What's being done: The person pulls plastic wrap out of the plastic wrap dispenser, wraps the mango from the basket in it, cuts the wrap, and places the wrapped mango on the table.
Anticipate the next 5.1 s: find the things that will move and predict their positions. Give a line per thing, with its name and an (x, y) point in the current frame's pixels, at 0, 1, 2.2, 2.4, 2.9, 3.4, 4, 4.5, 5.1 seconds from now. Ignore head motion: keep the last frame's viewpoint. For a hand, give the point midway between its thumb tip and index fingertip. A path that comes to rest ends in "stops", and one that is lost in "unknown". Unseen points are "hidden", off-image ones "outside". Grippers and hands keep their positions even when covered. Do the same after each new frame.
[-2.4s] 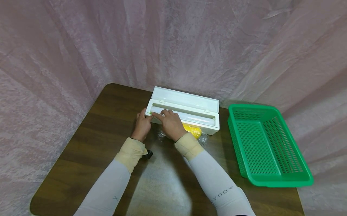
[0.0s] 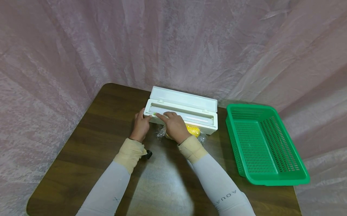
small green slide cutter: (155, 113) (157, 114) (160, 115) (161, 115) (162, 115) (164, 115) (167, 116) (170, 116) (172, 117)
right hand: (161, 118) (163, 119) (167, 119) (168, 119) (169, 119) (171, 120) (175, 120) (177, 121) (179, 121)

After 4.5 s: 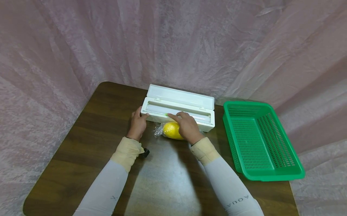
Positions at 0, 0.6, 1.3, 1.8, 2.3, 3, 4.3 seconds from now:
small green slide cutter: (167, 115) (169, 115) (172, 116) (174, 116) (176, 116) (178, 117) (186, 118)
right hand: (174, 119) (176, 119) (180, 120) (181, 121) (183, 121) (184, 121) (192, 123)

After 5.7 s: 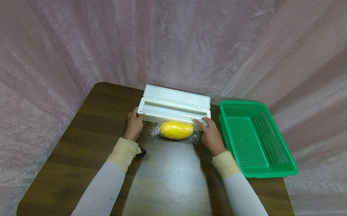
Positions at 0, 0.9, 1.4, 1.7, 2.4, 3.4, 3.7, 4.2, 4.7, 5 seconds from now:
small green slide cutter: (193, 120) (199, 121) (202, 122) (203, 122) (205, 123) (207, 122) stops
right hand: (199, 125) (203, 125) (205, 126) (206, 126) (208, 127) (210, 128) (208, 128) (208, 126) (187, 133) (182, 134)

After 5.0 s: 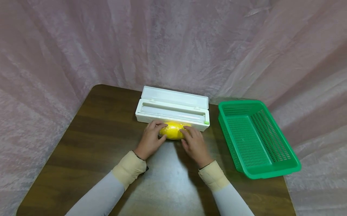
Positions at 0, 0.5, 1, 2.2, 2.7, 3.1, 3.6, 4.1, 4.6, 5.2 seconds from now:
yellow mango in plastic wrap: (174, 130) (174, 131) (174, 131) (173, 135) (173, 140) (173, 140) (173, 141) (175, 144) (177, 141) (176, 136)
left hand: (166, 130) (166, 128) (166, 127) (166, 128) (166, 131) (161, 131) (166, 133) (173, 143) (174, 140) (174, 136)
right hand: (180, 134) (179, 134) (178, 134) (176, 137) (176, 141) (176, 141) (176, 142) (174, 141) (181, 132) (177, 136)

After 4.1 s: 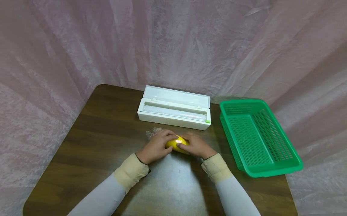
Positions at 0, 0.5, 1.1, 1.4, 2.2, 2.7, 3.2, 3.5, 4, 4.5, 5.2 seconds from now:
yellow mango in plastic wrap: (177, 143) (178, 140) (177, 135) (177, 134) (176, 136) (177, 134) (179, 134) (182, 135) (185, 134) (182, 135) (177, 136)
left hand: (175, 142) (176, 139) (175, 135) (174, 134) (173, 135) (175, 133) (176, 134) (177, 134) (179, 134) (178, 134) (174, 135)
right hand: (176, 140) (182, 131) (178, 135) (178, 134) (176, 130) (180, 128) (184, 126) (190, 124) (196, 121) (190, 123) (178, 135)

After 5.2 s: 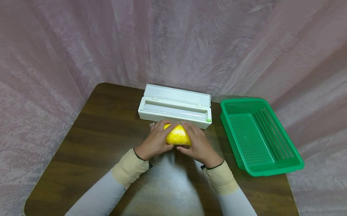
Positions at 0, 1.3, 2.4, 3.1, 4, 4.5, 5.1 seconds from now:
yellow mango in plastic wrap: (177, 135) (177, 135) (172, 136) (168, 138) (173, 138) (172, 142) (173, 141)
left hand: (175, 134) (172, 130) (167, 123) (164, 124) (161, 123) (165, 129) (167, 129)
right hand: (178, 134) (179, 137) (172, 138) (168, 140) (181, 135) (179, 134) (180, 132)

